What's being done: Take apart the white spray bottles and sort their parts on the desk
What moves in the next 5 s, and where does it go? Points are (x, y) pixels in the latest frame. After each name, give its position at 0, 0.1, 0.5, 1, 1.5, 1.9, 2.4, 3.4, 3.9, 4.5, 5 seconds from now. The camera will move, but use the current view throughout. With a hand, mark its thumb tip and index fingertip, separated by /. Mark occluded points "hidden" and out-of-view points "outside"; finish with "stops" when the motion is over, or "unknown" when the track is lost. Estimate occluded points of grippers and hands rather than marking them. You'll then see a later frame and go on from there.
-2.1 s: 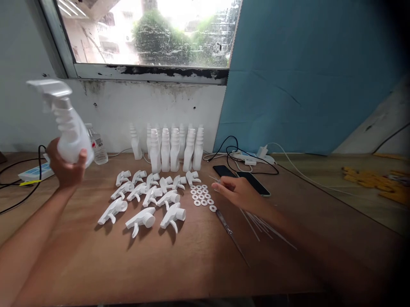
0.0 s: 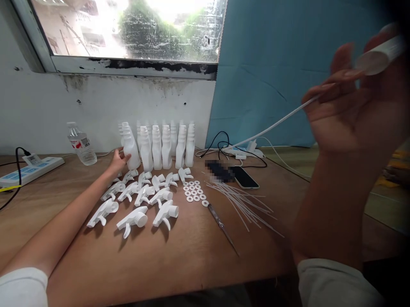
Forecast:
white trigger spray head: hidden (376, 53) (288, 77) (179, 196) (185, 237) (184, 237) (185, 236) (185, 232) (181, 232) (179, 234) (178, 235)
thin white dip tube: hidden (278, 123) (261, 157) (221, 201) (233, 191) hidden hidden hidden hidden hidden hidden
clear-handled screwdriver: (221, 225) (221, 225) (221, 225) (221, 225) (221, 225) (215, 217) (220, 230) (215, 218) (219, 241) (216, 228) (207, 212)
left hand: (131, 154)/(125, 149) (133, 156)/(127, 151) (130, 149)/(122, 146) (185, 190)/(186, 193) (185, 220)/(193, 226) (187, 220)/(193, 229) (188, 221)/(191, 237) (187, 223)/(190, 241) (184, 225)/(187, 231) (184, 225)/(185, 237) (184, 225)/(183, 240)

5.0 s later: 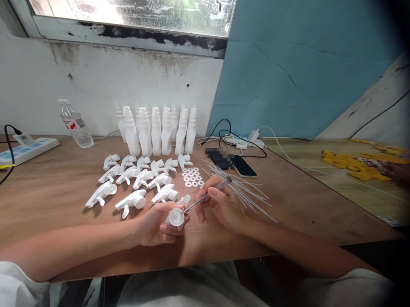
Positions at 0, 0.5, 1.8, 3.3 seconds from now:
white trigger spray head: (176, 217) (176, 217) (177, 216) (142, 149)
clear-handled screwdriver: (207, 196) (196, 196) (200, 188) (207, 206)
white ring washer: (177, 217) (177, 216) (192, 205) (197, 189)
left hand: (183, 207)/(181, 222) (182, 207)/(188, 213) (182, 208)/(186, 211) (145, 159)/(144, 150)
right hand: (208, 188)/(206, 194) (200, 186)/(197, 192) (202, 181)/(202, 185) (199, 208)/(199, 207)

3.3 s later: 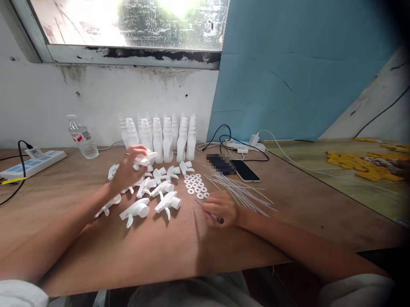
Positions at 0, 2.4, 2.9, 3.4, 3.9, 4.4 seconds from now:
white trigger spray head: (145, 158) (103, 171) stops
clear-handled screwdriver: (211, 213) (191, 216) stops
left hand: (148, 167)/(146, 159) (95, 170)/(100, 167) (95, 170)/(100, 167) unknown
right hand: (202, 215)/(202, 214) (251, 158)/(250, 157) (252, 157)/(250, 158) (252, 157)/(250, 158) (251, 163)/(251, 160) (251, 164)/(250, 160)

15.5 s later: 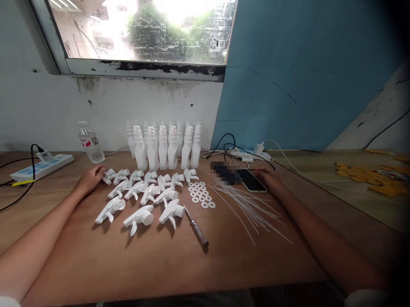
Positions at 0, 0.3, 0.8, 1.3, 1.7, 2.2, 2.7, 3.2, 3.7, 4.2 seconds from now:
white trigger spray head: (109, 176) (125, 188) (173, 224) (184, 240) (185, 238) (188, 240) (189, 247) (190, 252) (186, 258) (190, 252)
white ring washer: (212, 205) (212, 205) (212, 205) (210, 204) (209, 202) (188, 221) hidden hidden hidden hidden
right hand: (255, 170)/(255, 170) (257, 165)/(255, 168) (217, 194)/(215, 193) (216, 207)/(217, 209) (216, 205)/(216, 205) (197, 224)/(195, 224) (195, 243)/(193, 235) (191, 245)/(191, 240) (192, 247)/(190, 241) (200, 234)/(192, 233)

